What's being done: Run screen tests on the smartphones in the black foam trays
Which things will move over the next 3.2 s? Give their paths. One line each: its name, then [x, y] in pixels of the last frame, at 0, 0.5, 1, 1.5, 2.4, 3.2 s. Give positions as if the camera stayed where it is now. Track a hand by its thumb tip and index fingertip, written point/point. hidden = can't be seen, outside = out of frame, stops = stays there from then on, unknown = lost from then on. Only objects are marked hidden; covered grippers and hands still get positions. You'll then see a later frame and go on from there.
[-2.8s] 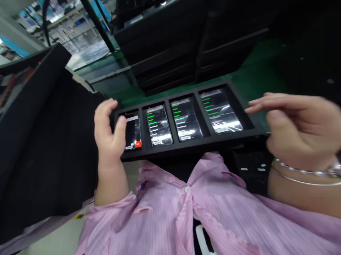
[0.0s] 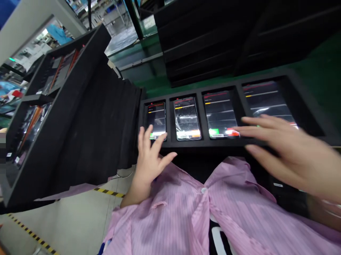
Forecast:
left hand: [173, 152]/[165, 135] [187, 149]/[180, 132] [151, 126]/[146, 118] [156, 130]/[152, 126] [155, 130]/[153, 128] [152, 126]/[150, 122]
right hand: [249, 150]/[237, 135] [281, 136]/[264, 126] [232, 139]/[221, 131] [187, 141]/[182, 127] [182, 148]/[181, 129] [232, 142]/[239, 117]

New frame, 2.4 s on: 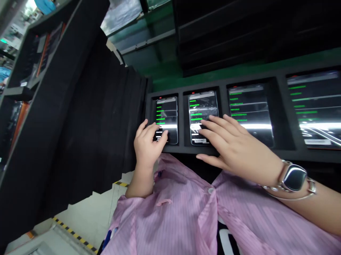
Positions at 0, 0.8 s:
left hand: [164, 130]/[161, 127] [161, 125]/[158, 120]
right hand: [198, 154]/[198, 131] [267, 153]/[283, 121]

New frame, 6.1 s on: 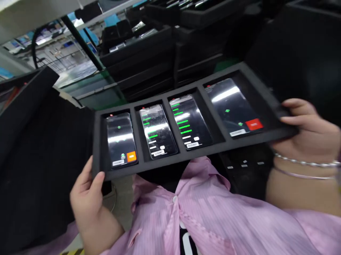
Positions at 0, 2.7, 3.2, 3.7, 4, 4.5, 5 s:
black foam tray of four phones: [176, 126] hidden hidden hidden [213, 117] stops

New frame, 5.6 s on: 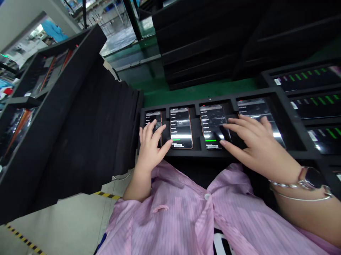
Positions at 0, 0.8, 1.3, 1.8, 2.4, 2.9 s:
left hand: [170, 139]/[164, 126] [182, 136]/[173, 121] [159, 131]/[149, 119] [155, 134]/[148, 127] [180, 147]/[176, 132] [187, 148]/[179, 130]
right hand: [223, 141]/[221, 126] [211, 140]/[212, 124] [241, 134]/[243, 120] unknown

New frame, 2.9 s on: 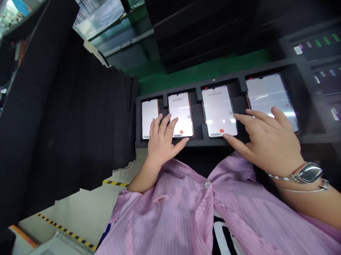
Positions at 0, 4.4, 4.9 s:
left hand: [187, 138]/[177, 120] [186, 111]/[179, 104] [185, 111]/[180, 105]

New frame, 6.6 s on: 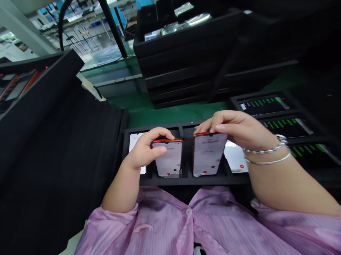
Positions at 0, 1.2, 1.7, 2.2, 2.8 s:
red-edged smartphone: [168, 157] [166, 149] [166, 151] [165, 153] [168, 155]
red-edged smartphone: [208, 154] [203, 148] [203, 148] [206, 152] [202, 152]
left hand: [168, 146]/[171, 139] [152, 122]/[152, 121] [151, 120]/[153, 119] [150, 120]/[154, 117] [164, 148]/[166, 129]
right hand: [209, 126]/[214, 133] [207, 112]/[198, 118] [210, 110]/[197, 118] [214, 115]/[197, 121] [215, 146]/[194, 128]

